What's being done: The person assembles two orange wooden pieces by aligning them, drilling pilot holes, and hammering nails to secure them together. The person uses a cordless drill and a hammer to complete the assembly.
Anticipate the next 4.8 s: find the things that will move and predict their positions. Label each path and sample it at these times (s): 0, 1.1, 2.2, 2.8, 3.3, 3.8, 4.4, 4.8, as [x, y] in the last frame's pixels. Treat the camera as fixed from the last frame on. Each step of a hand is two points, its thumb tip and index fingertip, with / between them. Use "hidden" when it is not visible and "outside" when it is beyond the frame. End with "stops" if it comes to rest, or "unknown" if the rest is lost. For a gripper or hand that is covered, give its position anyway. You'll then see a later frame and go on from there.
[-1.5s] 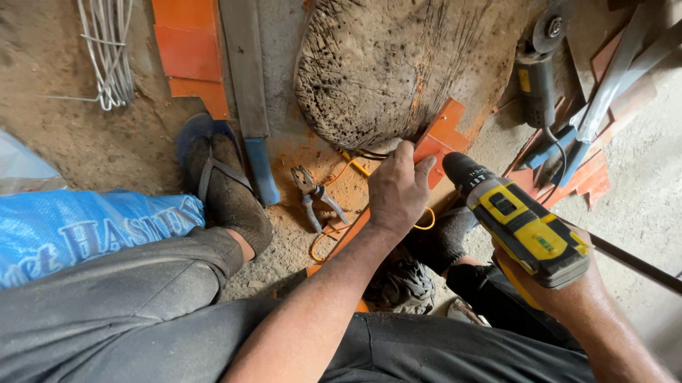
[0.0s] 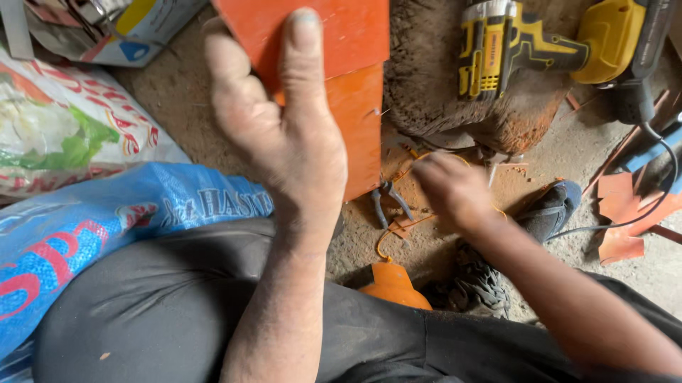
orange wooden panel assembly: [330, 80] [540, 156] outside outside outside outside outside [510, 171]
left hand: [295, 44]/[284, 48] [547, 128]/[511, 120] outside outside/[646, 277] outside/[672, 303] outside outside [515, 159]/[478, 158]
right hand: [438, 167]/[435, 166] [551, 210]/[560, 198] outside outside [680, 333]/outside outside outside [629, 244]/[662, 254]

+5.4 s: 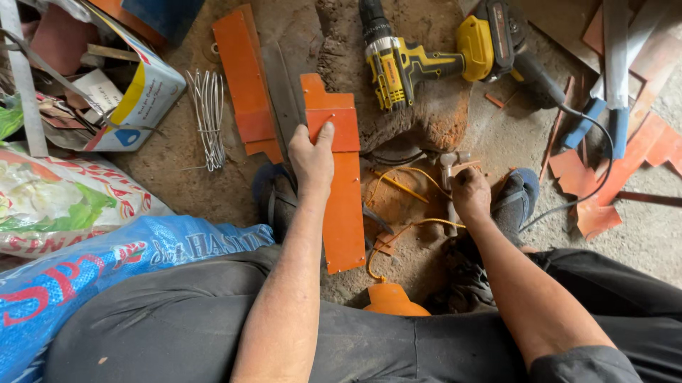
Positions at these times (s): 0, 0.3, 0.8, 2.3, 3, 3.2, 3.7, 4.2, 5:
orange wooden panel assembly: [339, 176] [339, 178] [352, 178] [363, 164] [365, 161] [365, 156] [366, 159] [364, 162] [363, 156]
ball-peen hammer: [450, 183] [448, 173] [532, 117] [361, 133] [344, 125] [347, 119] [334, 122] [336, 121] [359, 114]
left hand: [327, 124]/[318, 142] [329, 124]/[322, 140] [337, 126]/[331, 140] [340, 121]/[339, 133] stops
right hand: [450, 175]/[456, 175] [440, 172]/[449, 170] [515, 118]/[518, 114] [367, 135]/[365, 121] [363, 125]/[366, 116] [357, 126]/[358, 114] [348, 129]/[350, 112] [351, 128]/[353, 114] [373, 126]/[371, 114]

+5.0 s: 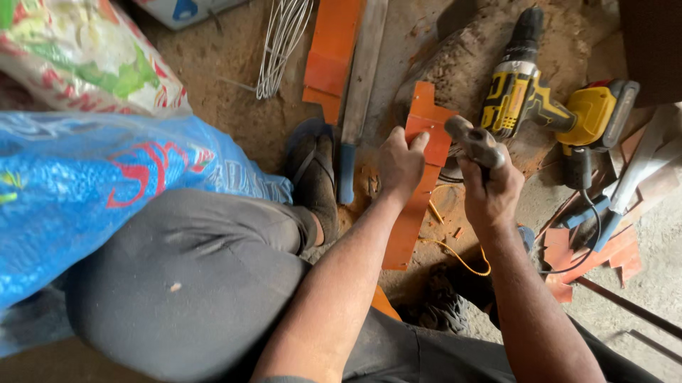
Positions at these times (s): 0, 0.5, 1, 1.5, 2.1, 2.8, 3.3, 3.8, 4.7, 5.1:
orange wooden panel assembly: [424, 179] [429, 164] [448, 182] [442, 200] [402, 197] [428, 194] [491, 204] [601, 236] [681, 301] [670, 325]
ball-peen hammer: [477, 147] [556, 194] [523, 228] [501, 231] [550, 221] [501, 220] [531, 289] stops
left hand: [423, 135]/[415, 144] [439, 141]/[434, 121] [465, 162]/[469, 139] [461, 160]/[461, 144] [411, 145]/[396, 144] [439, 133]/[438, 131] [475, 129]/[479, 112] [565, 213]/[575, 178] [618, 254]/[584, 149] [552, 292]/[589, 256]
right hand: [467, 160]/[471, 149] [544, 189]/[541, 188] [526, 210]/[520, 212] [502, 214]/[496, 218] [547, 207]/[547, 205] [488, 222]/[501, 220] [532, 207]/[527, 205] [625, 278]/[649, 263] outside outside

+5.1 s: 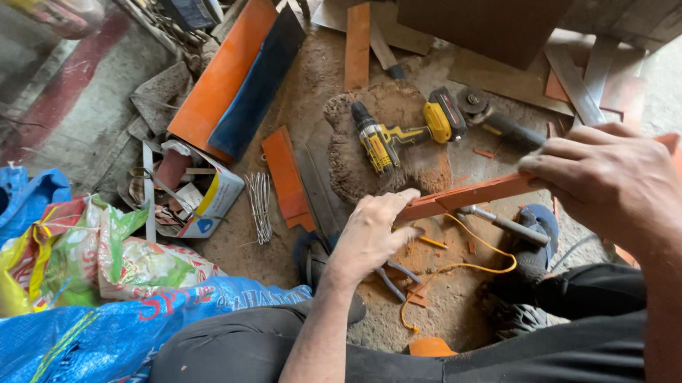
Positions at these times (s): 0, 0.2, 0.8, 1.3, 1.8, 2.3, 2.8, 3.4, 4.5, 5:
orange wooden panel assembly: [490, 189] [493, 164] [406, 118] [394, 104] [394, 87] [393, 102] [386, 106] [391, 104] [372, 118] [362, 115]
left hand: [410, 230]/[408, 194] [422, 216]/[427, 201] [394, 193]/[410, 193] [390, 191]/[406, 180] [409, 198]/[402, 181] [362, 185]/[392, 170] [357, 182]/[382, 171] [364, 186]/[381, 177] [382, 186]/[395, 173] [383, 192]/[406, 172]
right hand: [535, 182]/[525, 163] [537, 151]/[533, 133] [458, 195]/[444, 196] [429, 233]/[425, 215] [441, 208]/[431, 194] [439, 211]/[431, 197] [436, 213]/[428, 200] [436, 215]/[428, 202] [409, 251]/[416, 214] [397, 278]/[408, 221]

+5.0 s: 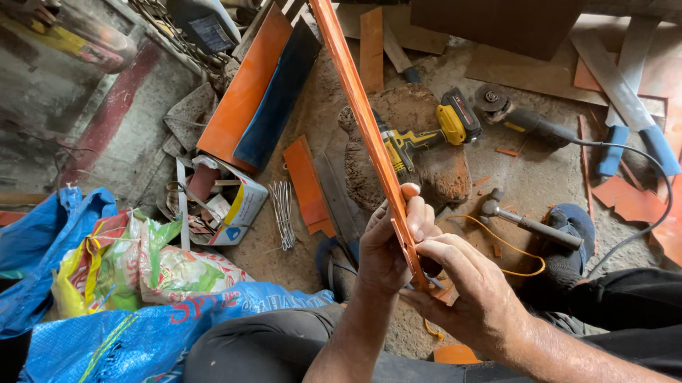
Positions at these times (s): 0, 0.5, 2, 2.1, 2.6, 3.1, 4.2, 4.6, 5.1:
orange wooden panel assembly: [368, 133] [492, 89] [594, 121] [592, 125] [595, 130] [561, 89] [543, 107] [550, 112] [555, 111]
left hand: [391, 209]/[415, 189] [438, 225]/[433, 199] [447, 244]/[463, 221] [449, 245]/[463, 222] [458, 249]/[470, 225] [470, 247]/[458, 208] [474, 261]/[456, 224] [476, 264]/[460, 228] [474, 266]/[461, 232]
right hand: [407, 299]/[416, 241] [470, 225]/[461, 200] [526, 207]/[518, 191] [528, 207]/[518, 191] [533, 205]/[519, 193] [527, 204]/[515, 188] [500, 220]/[512, 213] [501, 227]/[517, 219] [503, 231]/[534, 207]

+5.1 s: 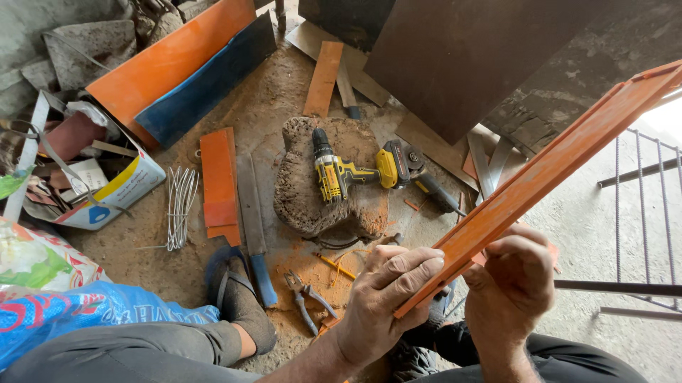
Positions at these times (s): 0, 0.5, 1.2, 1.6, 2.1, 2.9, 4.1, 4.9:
orange wooden panel assembly: [538, 179] [535, 180] [529, 165] [468, 167] [463, 172] [412, 168] [413, 153] [368, 156]
left hand: [436, 295]/[440, 260] [433, 290]/[439, 258] [430, 282]/[433, 245] [374, 219]/[418, 229] [397, 233]/[422, 232] [404, 242]/[403, 226] [415, 245]/[416, 227] [405, 251]/[404, 243]
right hand: [468, 267]/[496, 251] [446, 261]/[441, 219] [451, 255]/[451, 229] [447, 245]/[443, 209] [444, 255]/[443, 220] [453, 229]/[432, 224] [427, 254]/[419, 231] [414, 310]/[428, 254]

